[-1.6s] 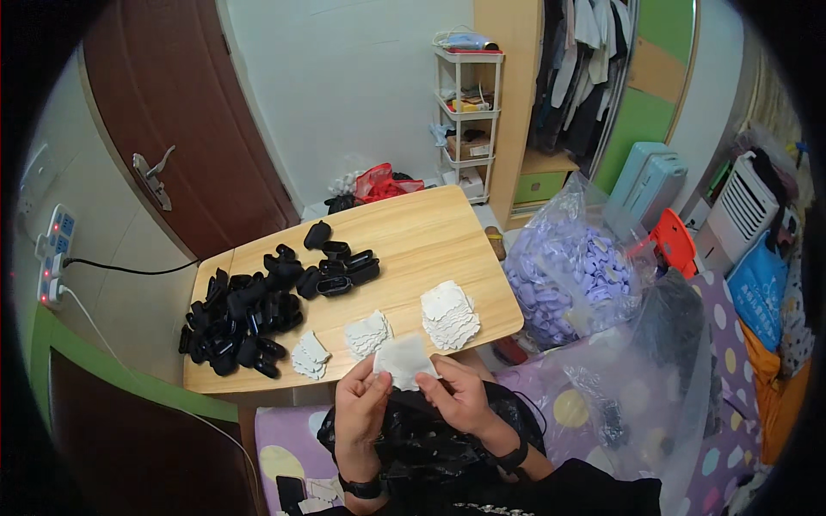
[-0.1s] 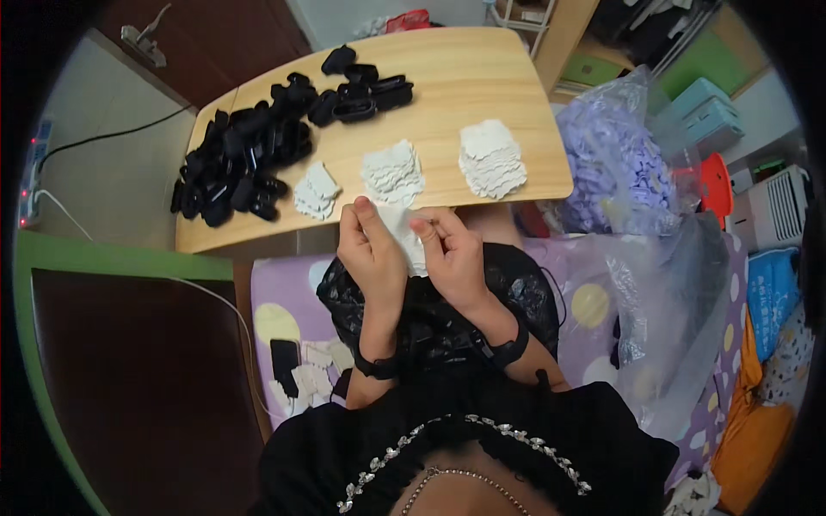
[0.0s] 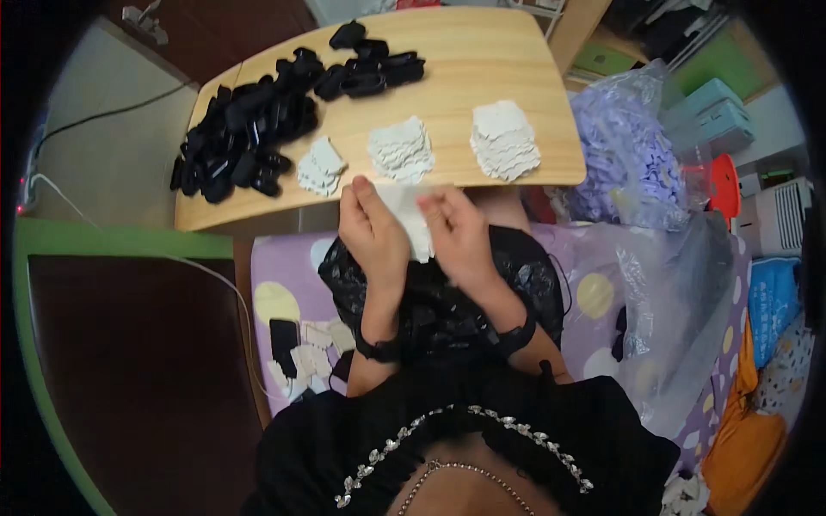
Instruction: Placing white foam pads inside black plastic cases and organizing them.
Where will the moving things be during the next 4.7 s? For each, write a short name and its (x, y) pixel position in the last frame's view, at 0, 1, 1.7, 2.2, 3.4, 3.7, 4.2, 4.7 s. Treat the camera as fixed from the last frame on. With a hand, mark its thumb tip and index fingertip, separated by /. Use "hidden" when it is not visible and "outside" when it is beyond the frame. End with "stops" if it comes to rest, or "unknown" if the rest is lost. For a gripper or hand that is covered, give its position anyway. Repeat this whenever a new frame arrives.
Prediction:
bunch of white foam pads: (408, 218) (387, 141) (402, 133) hidden hidden hidden hidden hidden
bunch of white foam pads: hidden hidden (327, 154) (310, 156) (468, 218) (463, 226) (454, 232) (478, 195)
left hand: (359, 180)/(380, 199) (315, 161)/(317, 167) (330, 159)/(314, 151) (313, 162)/(295, 148) (465, 202)/(471, 184) (463, 213)/(468, 199) (466, 218)/(473, 205) (452, 210)/(470, 188)
right hand: (419, 209)/(423, 198) (398, 132)/(411, 125) (350, 167)/(357, 157) (316, 160)/(333, 137) (473, 252)/(488, 248) (457, 249)/(472, 239) (453, 254)/(465, 244) (485, 231)/(492, 224)

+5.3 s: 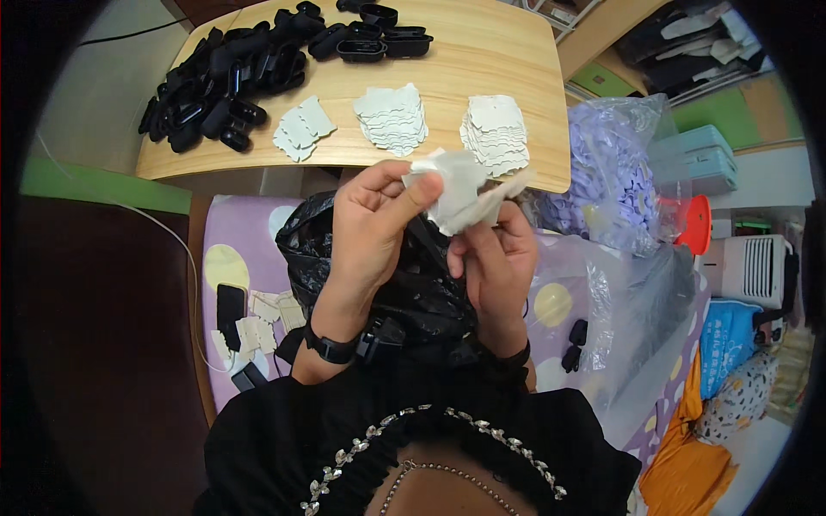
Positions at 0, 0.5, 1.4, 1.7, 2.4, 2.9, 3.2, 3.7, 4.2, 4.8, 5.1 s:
bunch of white foam pads: (462, 190) (449, 194) (402, 203) (384, 193) (384, 107) (389, 92) hidden hidden hidden hidden hidden
bunch of white foam pads: hidden hidden hidden hidden (313, 118) (320, 120) (347, 137) (419, 194) (435, 211) (428, 205) (429, 190)
left hand: (430, 180)/(428, 159) (418, 180)/(417, 165) (370, 142)/(386, 177) (342, 138)/(364, 169) (308, 118)/(293, 128) (313, 124)/(296, 103) (321, 136)/(333, 124) (423, 185)/(432, 172) (446, 206)/(446, 186) (445, 198)/(444, 183) (441, 186)/(441, 160)
right hand: (474, 216)/(476, 216) (461, 217)/(461, 216) (407, 217)/(404, 204) (393, 232)/(399, 190) (392, 102)/(405, 105) (353, 139)/(367, 108) (359, 155)/(372, 144) (435, 226)/(419, 219) (435, 241)/(430, 221) (428, 231)/(434, 221) (438, 227)/(437, 214)

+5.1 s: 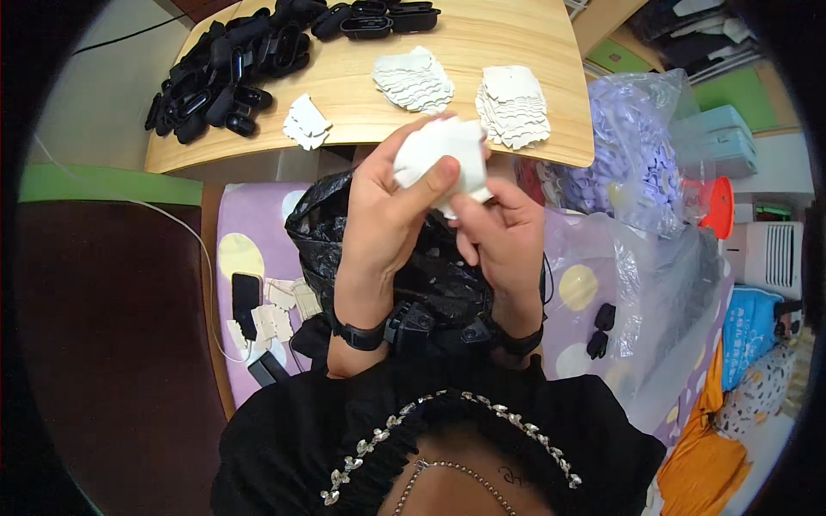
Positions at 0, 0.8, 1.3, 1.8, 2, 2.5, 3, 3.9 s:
bunch of white foam pads: (443, 160) (479, 152) (477, 181) (433, 185) (441, 188) (453, 204) (449, 155) (393, 72)
left hand: (455, 153)/(454, 126) (455, 154)/(462, 129) (422, 148)/(429, 137) (429, 131)/(424, 142) (425, 128)/(421, 143) (428, 111)/(432, 130) (419, 108)/(415, 123) (330, 97)/(321, 111)
right hand: (454, 200)/(453, 186) (484, 194)/(469, 174) (476, 193)/(464, 181) (449, 186)/(439, 191) (450, 168)/(440, 180) (456, 159)/(458, 165) (458, 166)/(451, 163) (399, 42)/(420, 65)

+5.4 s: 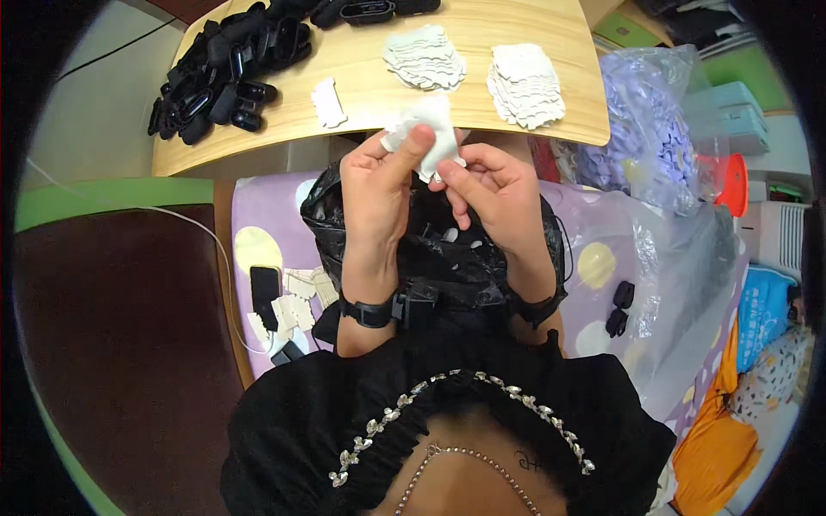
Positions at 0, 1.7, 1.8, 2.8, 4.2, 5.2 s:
bunch of white foam pads: (426, 135) (458, 141) (456, 141) (427, 174) (417, 206) (416, 157)
left hand: (413, 130)/(433, 121) (416, 144)/(423, 129) (413, 143)/(420, 129) (384, 146)/(389, 157) (372, 117)/(387, 144) (383, 115)/(393, 139)
right hand: (445, 167)/(438, 161) (463, 167)/(456, 165) (461, 168)/(453, 165) (440, 188)/(432, 183) (414, 170)/(416, 157) (431, 134)/(435, 142)

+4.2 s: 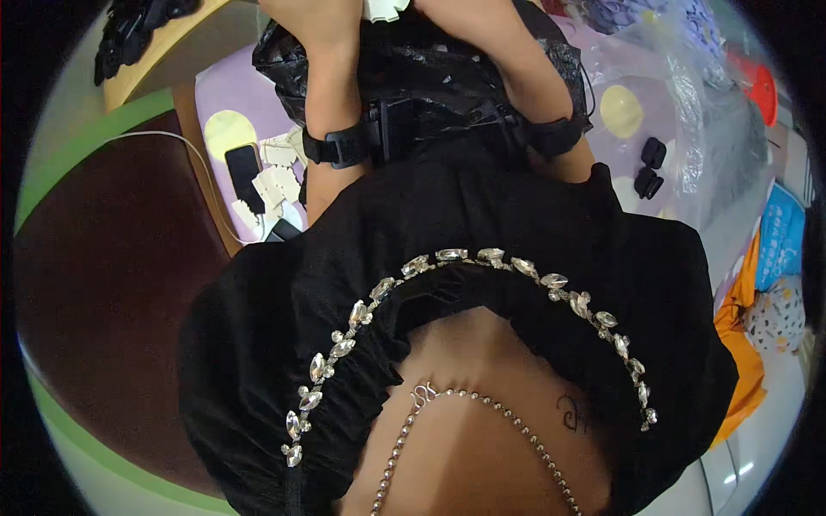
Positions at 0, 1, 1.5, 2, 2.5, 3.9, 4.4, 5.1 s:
bunch of white foam pads: (385, 8) outside outside hidden hidden hidden hidden hidden

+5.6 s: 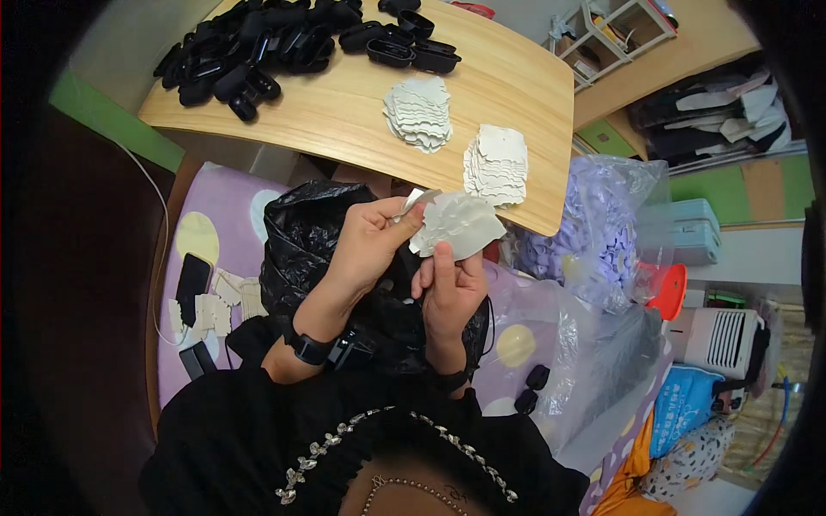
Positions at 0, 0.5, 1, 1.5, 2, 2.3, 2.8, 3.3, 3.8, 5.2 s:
bunch of white foam pads: (453, 224) (428, 226) (407, 243) (398, 245) (390, 229) (375, 221) (376, 170) (418, 101) hidden hidden
stack of white foam pads: (418, 114) (418, 114) (418, 114) (418, 114) (418, 114) (418, 114) (418, 114) (418, 114) (387, 105) (404, 127)
black plastic bag: (377, 294) (377, 294) (377, 294) (377, 294) (377, 294) (377, 294) (377, 294) (377, 294) (377, 294) (401, 294)
left hand: (423, 208)/(435, 209) (409, 191)/(418, 196) (419, 207)/(407, 220) (410, 202)/(401, 222) (386, 184)/(385, 208) (363, 169)/(364, 192) (340, 115)/(359, 145) (277, 136)/(287, 163) (315, 159)/(314, 186) (295, 346)/(371, 266)
right hand: (443, 246)/(442, 228) (431, 248)/(425, 237) (408, 259)/(401, 259) (413, 253)/(401, 266) (384, 254)/(385, 233) (376, 252)/(377, 237) (394, 153)/(408, 168) (437, 89)/(450, 93) (389, 118)/(400, 92) (460, 343)/(469, 267)

